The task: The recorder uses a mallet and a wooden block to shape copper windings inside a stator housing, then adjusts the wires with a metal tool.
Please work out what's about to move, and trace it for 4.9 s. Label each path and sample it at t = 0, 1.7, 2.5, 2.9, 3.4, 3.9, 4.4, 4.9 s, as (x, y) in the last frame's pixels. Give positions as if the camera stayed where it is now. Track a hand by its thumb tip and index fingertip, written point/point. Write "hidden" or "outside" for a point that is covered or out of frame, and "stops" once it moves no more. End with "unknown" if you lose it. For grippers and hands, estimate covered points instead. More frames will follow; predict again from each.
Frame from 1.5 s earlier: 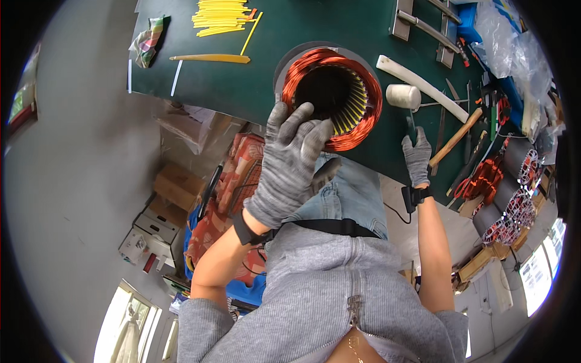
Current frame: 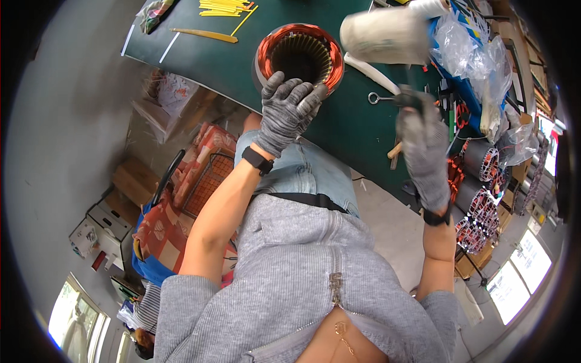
white-headed mallet with green handle: (390, 45) (390, 85) (387, 102) (555, 132) (481, 164) (384, 95) (360, 100) (364, 109)
left hand: (315, 102)/(325, 87) (321, 106)/(335, 93) (313, 114)/(325, 112) (319, 107)/(328, 83) (312, 104)/(331, 94) (287, 101)/(304, 94) (322, 100)/(303, 85) (287, 72)/(286, 68)
right hand: (403, 108)/(401, 96) (396, 130)/(394, 120) (390, 140)/(394, 129) (533, 123)/(510, 112) (427, 150)/(420, 138) (380, 133)/(382, 128) (360, 128)/(370, 127) (375, 148)/(380, 138)

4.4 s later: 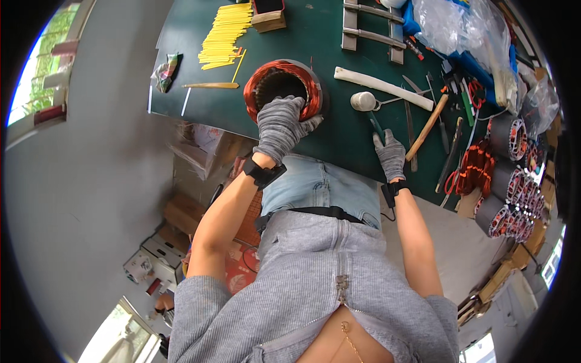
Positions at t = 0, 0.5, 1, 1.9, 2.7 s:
white-headed mallet with green handle: (368, 108) (372, 116) outside hidden hidden
left hand: (318, 122)/(299, 112) (277, 107)/(274, 104) (278, 107)/(276, 103) (268, 106)/(272, 99) (268, 103)/(273, 95)
right hand: (374, 136)/(385, 132) (391, 152)/(395, 141) outside (428, 58)/(433, 48) (429, 60)/(425, 39)

